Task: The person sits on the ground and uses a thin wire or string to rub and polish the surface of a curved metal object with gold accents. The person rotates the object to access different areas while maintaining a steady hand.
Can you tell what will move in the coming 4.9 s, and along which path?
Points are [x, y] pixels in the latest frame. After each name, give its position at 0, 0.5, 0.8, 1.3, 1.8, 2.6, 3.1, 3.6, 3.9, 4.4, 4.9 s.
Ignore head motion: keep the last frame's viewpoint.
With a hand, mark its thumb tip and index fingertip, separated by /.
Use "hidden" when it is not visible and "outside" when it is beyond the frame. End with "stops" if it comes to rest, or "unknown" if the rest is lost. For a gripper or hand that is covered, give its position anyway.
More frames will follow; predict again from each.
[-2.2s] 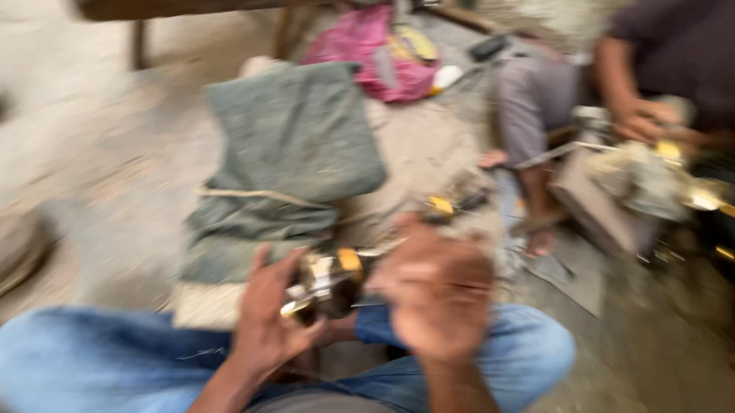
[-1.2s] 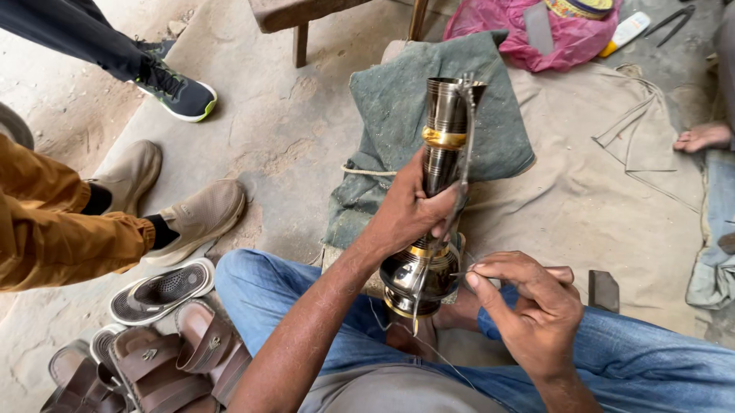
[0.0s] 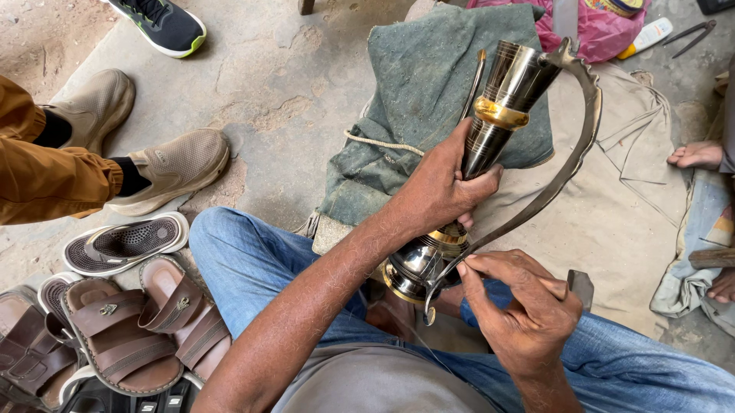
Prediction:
dark metal ewer with gold accents: [469, 184] [467, 182] [457, 179] [449, 184] [443, 181] [341, 233] [346, 275] [358, 290] [365, 288] [371, 290] [372, 283]
thin metal engraving tool: [511, 275] [505, 297] [506, 273] [503, 269] [480, 304] [460, 222] [473, 219] [482, 276] [491, 270] [498, 267] [507, 267]
left hand: [498, 174]/[493, 126] [501, 170]/[496, 126] [490, 169]/[488, 115] [483, 170]/[481, 120] [480, 165]/[476, 121] [210, 215]/[263, 212] [291, 325]/[245, 294] [306, 350]/[254, 328] [317, 352]/[265, 329] [326, 353]/[271, 330] [330, 345]/[276, 312]
right hand: [464, 269]/[474, 256] [462, 283]/[475, 278] [459, 267]/[470, 254] [455, 263]/[466, 251] [441, 292]/[455, 285] [427, 210]/[438, 201] [449, 215]/[461, 200] [445, 265]/[456, 256] [453, 258]/[463, 248] [458, 250]/[468, 238] [464, 252]/[473, 243]

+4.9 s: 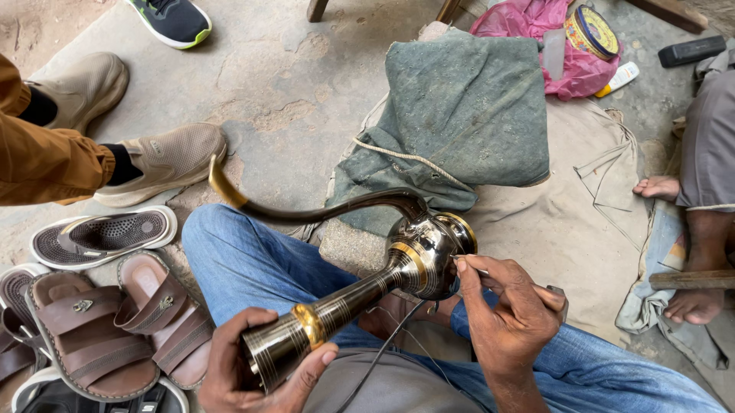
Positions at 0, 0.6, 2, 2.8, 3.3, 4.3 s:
dark metal ewer with gold accents: [370, 289] [372, 256] [382, 227] [380, 221] [351, 243] [337, 266]
thin metal engraving tool: [503, 279] [506, 273] [507, 278] [507, 280] [483, 262] [482, 272]
left hand: [325, 350]/[270, 315] [322, 293]/[273, 244] [334, 235]/[290, 175] [325, 219]/[283, 159] [288, 264]/[242, 216] [273, 303]/[228, 265]
right hand: [461, 263]/[472, 254] [461, 262]/[470, 253] [459, 278]/[466, 268] [458, 281]/[466, 275] [453, 252]/[471, 240] [444, 253]/[456, 246]

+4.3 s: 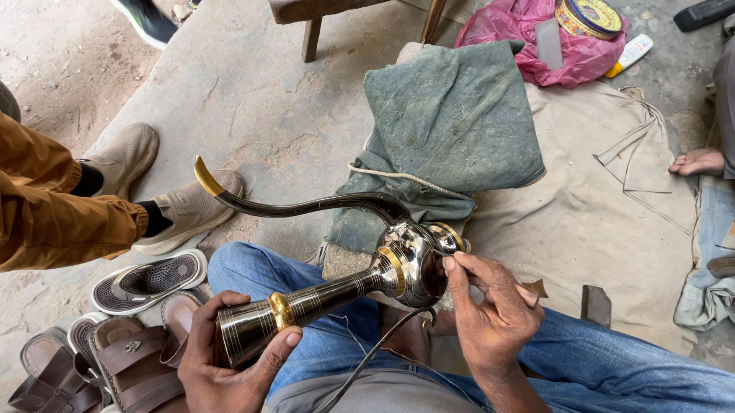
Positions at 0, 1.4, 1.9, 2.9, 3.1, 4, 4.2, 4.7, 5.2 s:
dark metal ewer with gold accents: [350, 287] [351, 277] [349, 273] [346, 270] [346, 269] [333, 252] [334, 252] [331, 252] [327, 253]
thin metal engraving tool: [491, 279] [482, 276] [481, 277] [480, 280] [480, 280] [474, 226] [473, 221] [467, 217] [464, 219]
left hand: [292, 329]/[249, 297] [290, 314]/[247, 274] [287, 305]/[246, 264] [282, 299]/[242, 257] [281, 294]/[241, 256] [265, 267]/[237, 223] [265, 267]/[238, 222] [263, 267]/[237, 222] [259, 267]/[232, 223]
right hand: [451, 264]/[461, 255] [449, 274]/[457, 266] [447, 284]/[454, 277] [448, 299]/[449, 287] [448, 300]/[448, 288] [440, 244]/[440, 233] [442, 237]/[441, 227] [431, 237]/[434, 229] [430, 240]/[434, 233]

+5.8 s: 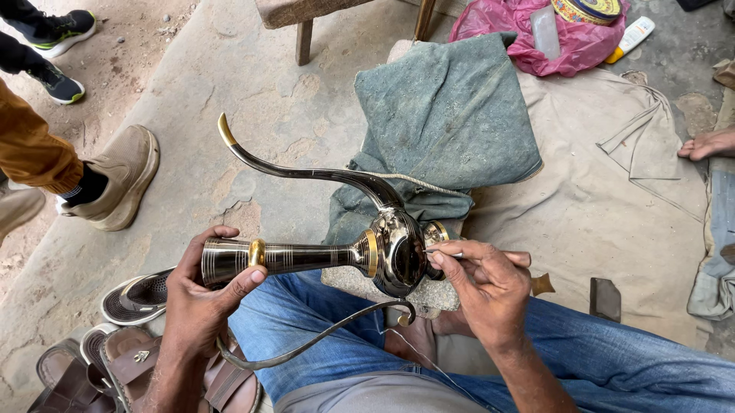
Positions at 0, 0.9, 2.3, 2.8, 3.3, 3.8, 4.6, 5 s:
dark metal ewer with gold accents: [328, 256] [334, 257] [345, 268] [347, 266] [349, 261] [328, 281] [341, 328] [340, 326]
thin metal engraving tool: [477, 255] [480, 252] [489, 296] [487, 304] [495, 213] [432, 179] [468, 295] [466, 291]
left hand: [262, 273]/[235, 233] [265, 275]/[238, 237] [277, 295]/[248, 261] [276, 294]/[249, 258] [283, 284]/[255, 246] [210, 245]/[242, 265] [189, 389]/[231, 375] [191, 381]/[222, 378]
right hand: [443, 260]/[446, 247] [446, 254]/[449, 245] [449, 283]/[457, 282] [443, 290]/[451, 287] [468, 210]/[472, 202] [424, 165]/[423, 160] [435, 292]/[443, 278] [427, 281]/[434, 271]

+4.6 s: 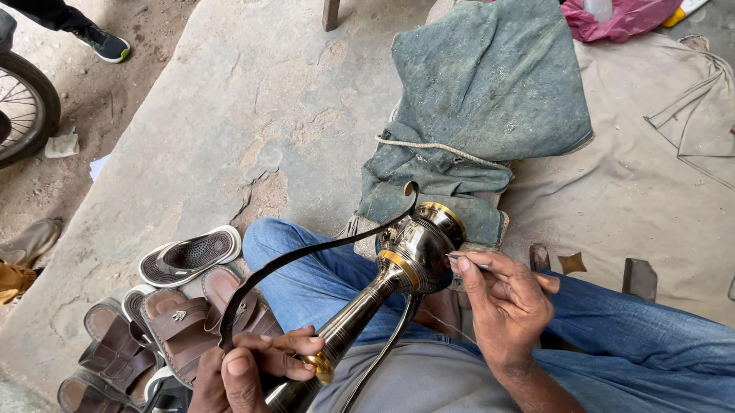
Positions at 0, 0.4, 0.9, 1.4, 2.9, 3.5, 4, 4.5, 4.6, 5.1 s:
dark metal ewer with gold accents: [370, 298] [369, 297] [368, 300] [369, 296] [364, 233] [364, 227] [352, 265] [360, 285] stops
thin metal engraving tool: [500, 271] [498, 267] [497, 264] [496, 273] [511, 251] [515, 253] [483, 246] stops
left hand: [228, 348]/[266, 337] [229, 341]/[257, 340] [223, 351]/[256, 337] [221, 342]/[254, 340] [243, 148]/[286, 163] [243, 134]/[285, 148] [198, 248]/[238, 253] [210, 311]/[243, 309] [207, 311]/[242, 310] [202, 311]/[236, 311]
right hand: [466, 266]/[474, 253] [458, 255]/[466, 246] [458, 257]/[463, 246] [454, 267]/[461, 260] [466, 254]/[470, 249] [474, 266]/[474, 260] [448, 243]/[457, 231] stops

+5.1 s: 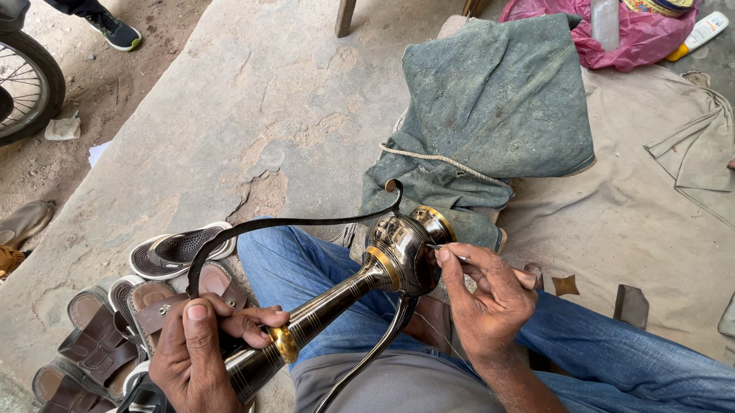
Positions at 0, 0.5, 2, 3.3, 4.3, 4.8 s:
dark metal ewer with gold accents: [349, 290] [348, 289] [332, 270] [319, 256] stops
thin metal engraving tool: [480, 263] [481, 264] [473, 277] [465, 232] [464, 246] [471, 268]
left hand: [190, 306]/[225, 309] [186, 296]/[225, 299] [165, 241]/[206, 254] [168, 207]/[201, 221] [163, 208]/[198, 221] [168, 212]/[202, 225]
right hand: [444, 256]/[453, 244] [444, 261]/[451, 251] [436, 288]/[440, 282] [429, 246]/[431, 244] [431, 251]/[433, 241] [437, 264]/[443, 258]

